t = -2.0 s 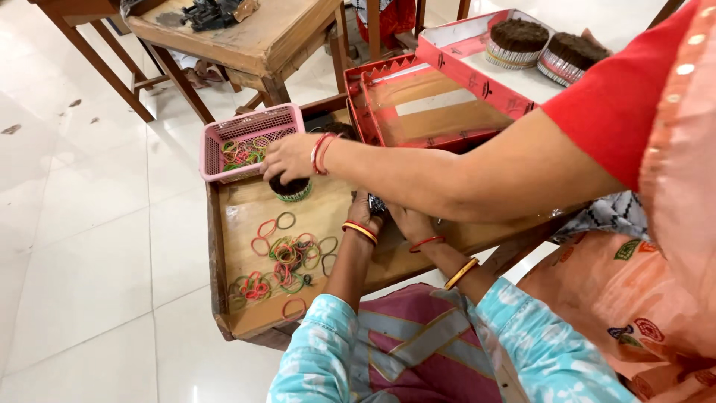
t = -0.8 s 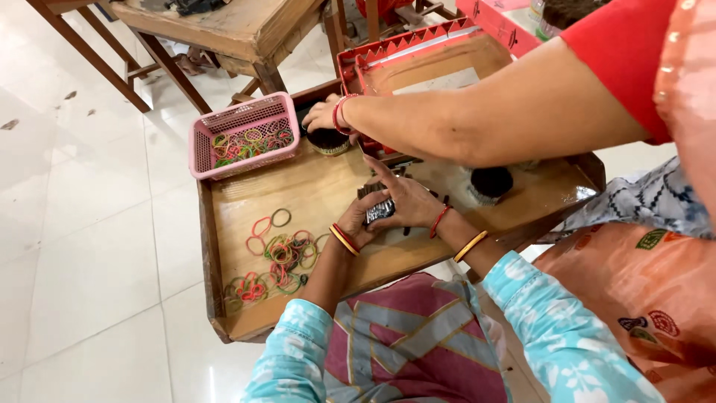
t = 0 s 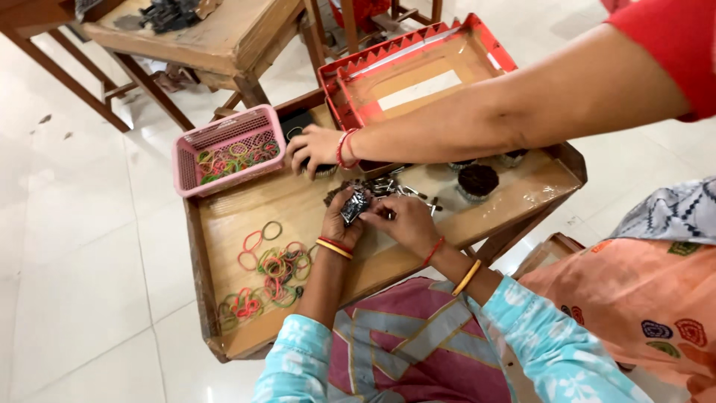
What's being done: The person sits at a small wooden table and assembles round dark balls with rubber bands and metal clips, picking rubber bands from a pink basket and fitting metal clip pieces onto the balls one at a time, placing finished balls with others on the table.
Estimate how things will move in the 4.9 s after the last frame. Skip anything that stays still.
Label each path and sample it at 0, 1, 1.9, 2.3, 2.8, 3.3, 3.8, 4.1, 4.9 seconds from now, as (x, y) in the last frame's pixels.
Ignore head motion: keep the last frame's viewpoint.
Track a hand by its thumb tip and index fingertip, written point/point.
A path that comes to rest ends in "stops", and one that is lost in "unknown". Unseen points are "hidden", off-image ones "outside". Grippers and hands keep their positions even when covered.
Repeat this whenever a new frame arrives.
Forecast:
bundle of dark brush tips with metal ferrules: (351, 203) (349, 194) (367, 209) (365, 211) (367, 205) (374, 204) (369, 195) (368, 194) (368, 208)
left hand: (348, 189)/(356, 187) (345, 181)/(353, 178) (377, 199)/(379, 188) (371, 195)/(373, 183) (379, 203)/(378, 186) (390, 205)/(387, 180) (390, 205)/(364, 167) (389, 202)/(367, 170) (379, 204)/(382, 197)
right hand: (362, 220)/(373, 212) (363, 213)/(369, 216) (364, 234)/(341, 168) (368, 233)/(343, 163) (367, 229)/(348, 161) (370, 234)/(347, 172) (375, 196)/(363, 180) (369, 219)/(356, 173) (373, 233)/(344, 175)

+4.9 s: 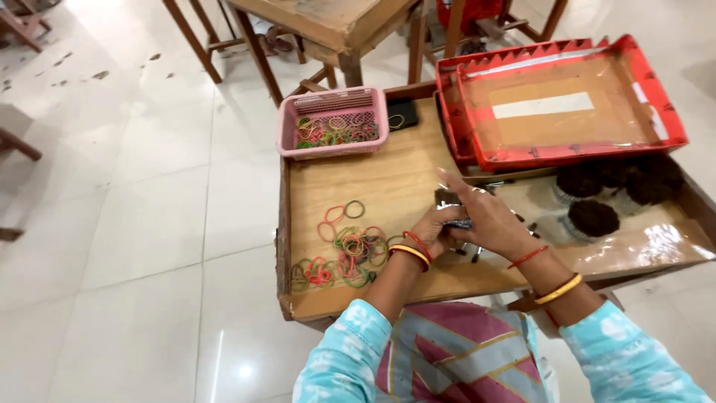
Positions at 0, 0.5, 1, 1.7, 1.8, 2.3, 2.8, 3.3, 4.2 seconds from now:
bundle of dark brush tips with metal ferrules: (452, 209) (465, 205) (462, 203) (462, 207) (465, 208) (461, 205) (456, 204) (461, 201) (468, 190)
left hand: (464, 209)/(468, 203) (480, 218)/(484, 202) (480, 215)/(481, 202) (478, 216)/(481, 205) (478, 219)/(482, 205) (472, 231)/(465, 176) (476, 231)/(435, 160) (442, 175)/(471, 177) (377, 193)/(368, 191)
right hand: (450, 236)/(441, 169) (456, 240)/(462, 166) (461, 231)/(457, 170) (460, 236)/(458, 165) (458, 243)/(461, 167) (446, 218)/(454, 186) (440, 215)/(449, 200) (453, 193)/(458, 187) (479, 164)/(472, 171)

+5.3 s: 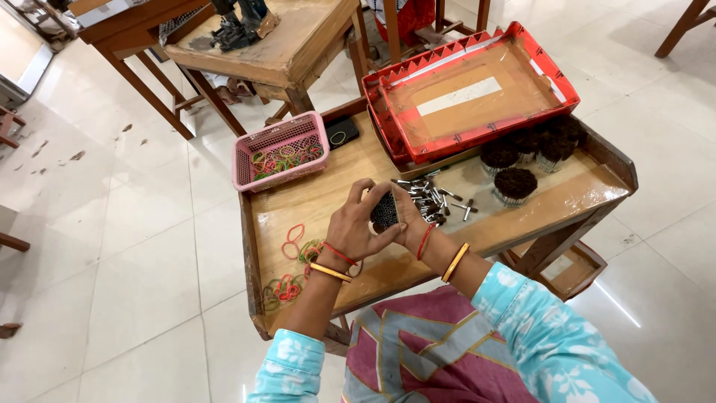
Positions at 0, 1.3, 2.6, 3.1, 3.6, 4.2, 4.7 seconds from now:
bundle of dark brush tips with metal ferrules: (385, 210) (361, 199) (346, 208) stops
bunch of loose metal-ferruled brush tips: (427, 199) (427, 199) (418, 204) (417, 211) (419, 217) (417, 206) (398, 203)
left hand: (403, 229)/(386, 184) (327, 249)/(325, 225) (418, 231)/(390, 195) (420, 228)/(402, 185) (416, 236)/(413, 195) (407, 211)/(410, 202) (386, 193)/(398, 189)
right hand: (389, 181)/(379, 191) (346, 213)/(353, 204) (429, 219)/(446, 181) (425, 209)/(420, 186) (427, 243)/(422, 199) (427, 209)/(428, 197) (408, 199)/(418, 196)

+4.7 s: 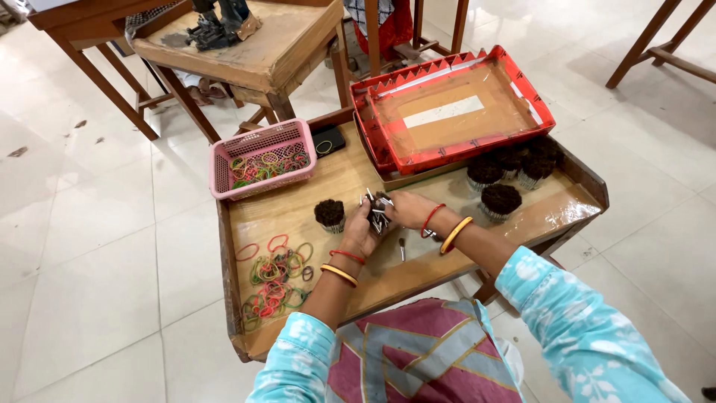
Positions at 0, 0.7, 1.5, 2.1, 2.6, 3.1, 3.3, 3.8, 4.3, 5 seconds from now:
bunch of loose metal-ferruled brush tips: (378, 212) (385, 215) (382, 221) (383, 221) (386, 222) (380, 228) (379, 225) (402, 253) (409, 233) (392, 232)
left hand: (366, 201)/(378, 197) (388, 207)/(389, 194) (382, 206)/(388, 204) (386, 208)/(390, 205) (390, 218)/(390, 200) (380, 210)/(382, 202) (384, 218)/(386, 210) (376, 260)/(398, 244) (395, 240)/(397, 230) (378, 208)/(396, 210)
right hand: (389, 208)/(397, 205) (380, 240)/(368, 173) (376, 241)/(359, 189) (377, 238)/(359, 181) (377, 216)/(373, 211) (375, 248)/(366, 204) (373, 245)/(359, 193) (427, 252)/(441, 228) (423, 228)/(427, 219) (392, 263)/(377, 194)

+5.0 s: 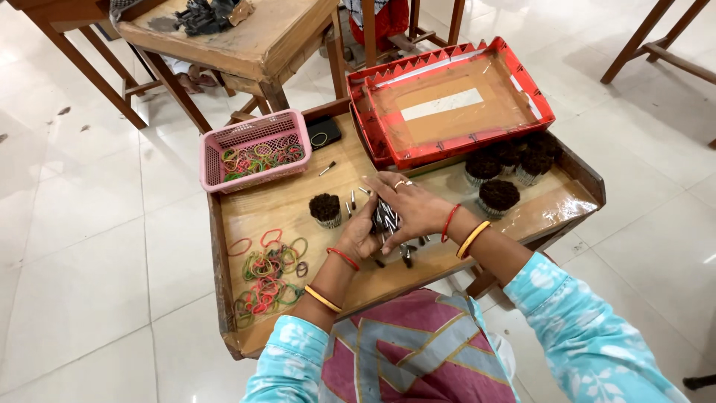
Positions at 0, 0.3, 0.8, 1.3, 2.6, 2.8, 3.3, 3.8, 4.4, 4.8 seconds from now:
bunch of loose metal-ferruled brush tips: (385, 216) (387, 210) (385, 213) (392, 218) (396, 243) (396, 243) (396, 243) (386, 228) (392, 216) (399, 227)
left hand: (371, 191)/(389, 194) (387, 198)/(394, 197) (392, 211)/(391, 195) (388, 197)/(395, 196) (348, 175)/(346, 177) (327, 165)/(327, 167) (367, 207)/(367, 200) (366, 217)/(356, 206) (379, 209)/(374, 196) (379, 245)/(390, 213)
right hand: (385, 245)/(370, 175) (379, 236)/(374, 161) (379, 237)/(361, 192) (389, 200)/(383, 188) (389, 197)/(391, 193) (385, 198)/(386, 194) (418, 214)/(421, 189) (387, 244)/(396, 194) (390, 229)/(391, 181) (401, 241)/(404, 194)

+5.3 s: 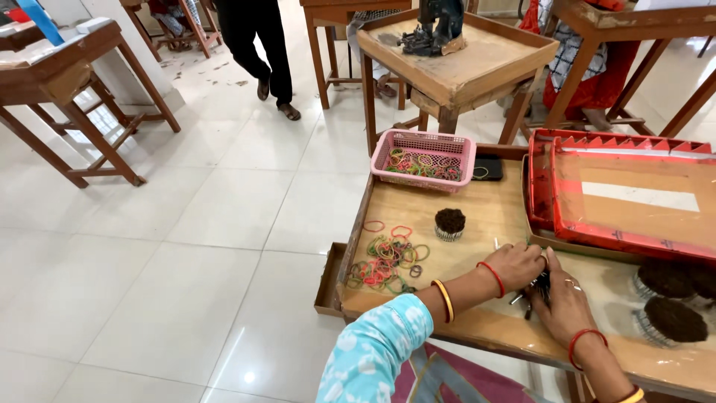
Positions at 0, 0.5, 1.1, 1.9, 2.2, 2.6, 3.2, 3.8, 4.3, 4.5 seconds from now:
bunch of loose metal-ferruled brush tips: (537, 283) (535, 256) (539, 274) (527, 259) (533, 275) (534, 256) (520, 263) (529, 262) (533, 263) (526, 266)
left hand: (535, 270)/(536, 262) (539, 260)/(538, 248) (548, 273)/(555, 259) (541, 255)/(544, 249) (545, 272)/(549, 258) (539, 267)/(535, 228) (531, 272)/(529, 236) (534, 244)/(542, 246) (539, 272)/(542, 249) (535, 278)/(533, 241)
right hand: (532, 290)/(555, 245) (518, 276)/(536, 223) (515, 281)/(526, 238) (556, 249)/(555, 241) (515, 287)/(529, 236) (539, 258)/(537, 242) (535, 261)/(529, 249) (523, 259)/(530, 236) (536, 260)/(535, 241) (536, 269)/(533, 257)

